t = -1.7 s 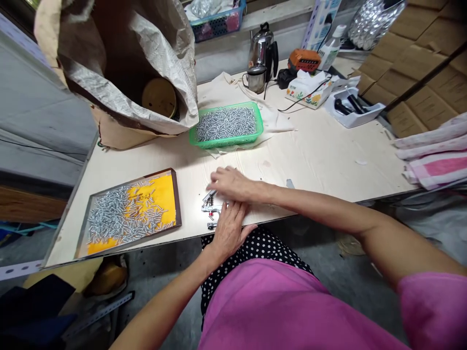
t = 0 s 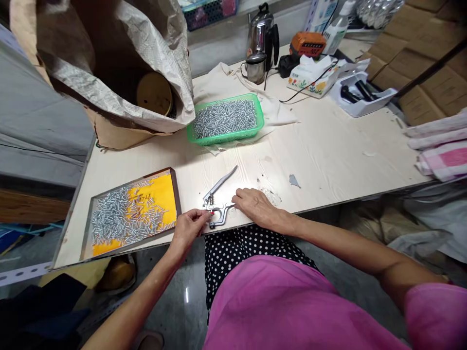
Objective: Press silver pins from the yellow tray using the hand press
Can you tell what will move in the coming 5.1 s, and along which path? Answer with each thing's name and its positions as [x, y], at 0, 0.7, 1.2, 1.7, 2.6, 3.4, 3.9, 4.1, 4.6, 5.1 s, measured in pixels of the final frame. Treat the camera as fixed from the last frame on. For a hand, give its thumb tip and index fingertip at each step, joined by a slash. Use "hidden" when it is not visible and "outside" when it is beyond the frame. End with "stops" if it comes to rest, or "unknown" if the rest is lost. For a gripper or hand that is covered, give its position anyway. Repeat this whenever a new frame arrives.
silver hand press pliers: [220, 204] [221, 202] [221, 202] [221, 203] [226, 197] [218, 201] [216, 198] [215, 205] [214, 204] [218, 200]
small silver pin: [212, 216] [213, 218] [213, 219] [213, 219] hidden hidden hidden [201, 144] hidden hidden
left hand: [215, 212]/[210, 218] [219, 215]/[211, 224] [219, 217]/[209, 225] [217, 217]/[210, 228] [234, 198]/[233, 196] [256, 218]/[252, 200] [257, 224]/[252, 206] [194, 210]/[201, 202] [161, 210]/[165, 212] [165, 207]/[168, 211]
right hand: [241, 202]/[237, 206] [243, 203]/[237, 207] [235, 210]/[224, 180] [236, 207]/[233, 187] [237, 195]/[239, 196] [218, 184]/[216, 181] [194, 210]/[196, 211] [202, 144]/[201, 147] [226, 178]/[222, 178] [232, 206]/[229, 207]

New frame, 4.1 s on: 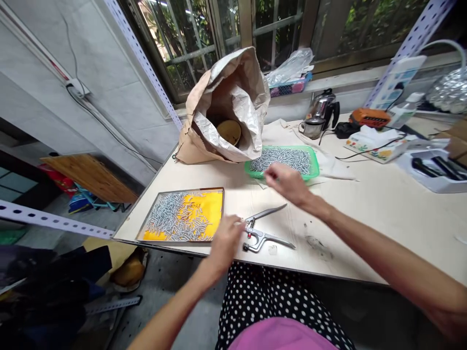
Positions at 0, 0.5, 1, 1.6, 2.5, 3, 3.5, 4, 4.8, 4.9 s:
silver hand press pliers: [261, 231] [260, 230] [261, 228] [262, 230] [263, 231] [262, 233] [271, 227] [272, 221] [261, 222] [261, 221]
small silver pin: hidden hidden [216, 216] [250, 239] [251, 243] [250, 244] hidden hidden hidden hidden
left hand: [241, 229]/[247, 224] [207, 219]/[209, 222] [216, 217]/[216, 221] [255, 237]/[248, 241] [257, 244]/[248, 249] [251, 239]/[246, 245] [274, 237]/[276, 219] [274, 227]/[276, 218] [292, 256]/[291, 245] [295, 271]/[294, 265]
right hand: [267, 175]/[263, 177] [275, 210]/[270, 209] [274, 239]/[270, 239] [275, 237]/[273, 241] [276, 245]/[269, 210] [279, 243]/[279, 226] [281, 239]/[280, 222] [278, 229]/[280, 215] [249, 239]/[251, 239] [247, 237]/[251, 238]

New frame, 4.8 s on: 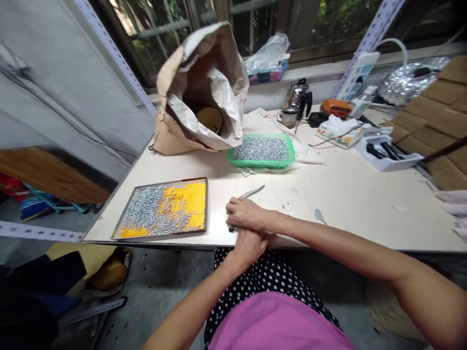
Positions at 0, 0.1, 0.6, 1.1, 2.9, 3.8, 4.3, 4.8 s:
small silver pin: hidden hidden hidden [207, 211] [227, 236] [247, 225] stops
left hand: [271, 236]/[270, 226] [273, 248]/[273, 243] [189, 212]/[190, 215] [207, 215]/[208, 215] [232, 239]/[223, 237] [253, 222]/[243, 230] [254, 226]/[244, 230] [256, 229]/[244, 235]
right hand: [232, 225]/[234, 225] [230, 224]/[234, 224] [230, 236]/[236, 237] [235, 231]/[230, 227] [233, 227]/[230, 229] [268, 214]/[266, 217] [269, 213]/[265, 215] [266, 224]/[258, 198]

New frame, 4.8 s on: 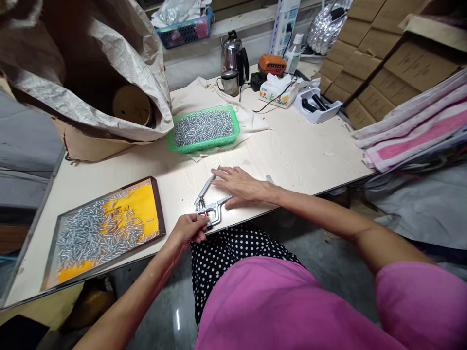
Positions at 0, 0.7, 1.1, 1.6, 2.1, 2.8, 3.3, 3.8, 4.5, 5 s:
left hand: [216, 217]/[205, 227] [212, 219]/[205, 231] [216, 207]/[211, 189] [215, 201]/[215, 199] [202, 225]/[197, 211] [197, 240]/[199, 226] [145, 224]/[152, 226] [153, 221]/[156, 222] [184, 227]/[191, 222] [186, 222]/[191, 224]
right hand: [226, 207]/[213, 185] [225, 203]/[222, 188] [220, 206]/[216, 190] [219, 199]/[220, 196] [218, 208]/[208, 188] [186, 222]/[185, 226] [197, 131]/[190, 114] [220, 74]/[217, 61] [213, 206]/[214, 206] [212, 205]/[215, 206]

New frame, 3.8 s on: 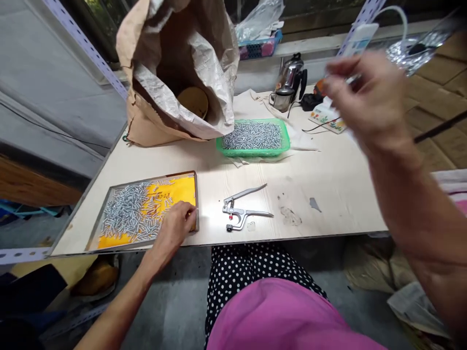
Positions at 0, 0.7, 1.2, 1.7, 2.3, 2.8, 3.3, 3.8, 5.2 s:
small silver pin: [196, 208] hidden hidden [230, 219] [230, 221] [231, 224] [234, 229] [235, 230] hidden
left hand: [191, 212]/[193, 215] [216, 227]/[221, 223] [219, 223]/[222, 226] [236, 216]/[226, 222] [237, 221]/[228, 225] [239, 224]/[229, 228] [241, 231]/[231, 235] [241, 231]/[233, 236] [252, 221]/[252, 200]
right hand: [319, 90]/[314, 79] [249, 214]/[249, 214] [248, 213]/[249, 214] [248, 212]/[248, 215] [248, 212]/[249, 214] [248, 212]/[247, 212] [247, 190]/[248, 195] [251, 191]/[253, 197] [259, 223]/[253, 200]

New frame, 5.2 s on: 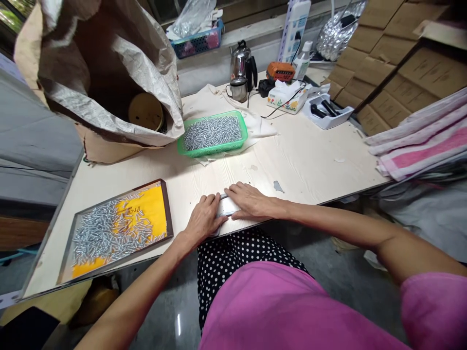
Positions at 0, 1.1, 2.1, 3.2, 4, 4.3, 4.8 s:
silver hand press pliers: [220, 206] [221, 212] [221, 213] [224, 211] [212, 217] stops
left hand: [225, 215]/[222, 195] [222, 213]/[221, 204] [225, 216]/[223, 212] [225, 214]/[224, 210] [198, 228]/[196, 229] [198, 229]/[197, 232] [185, 213]/[189, 219]
right hand: [230, 216]/[222, 195] [224, 214]/[228, 207] [220, 219]/[225, 210] [226, 213]/[227, 208] [235, 205]/[227, 195] [234, 197]/[228, 197] [232, 189]/[229, 192]

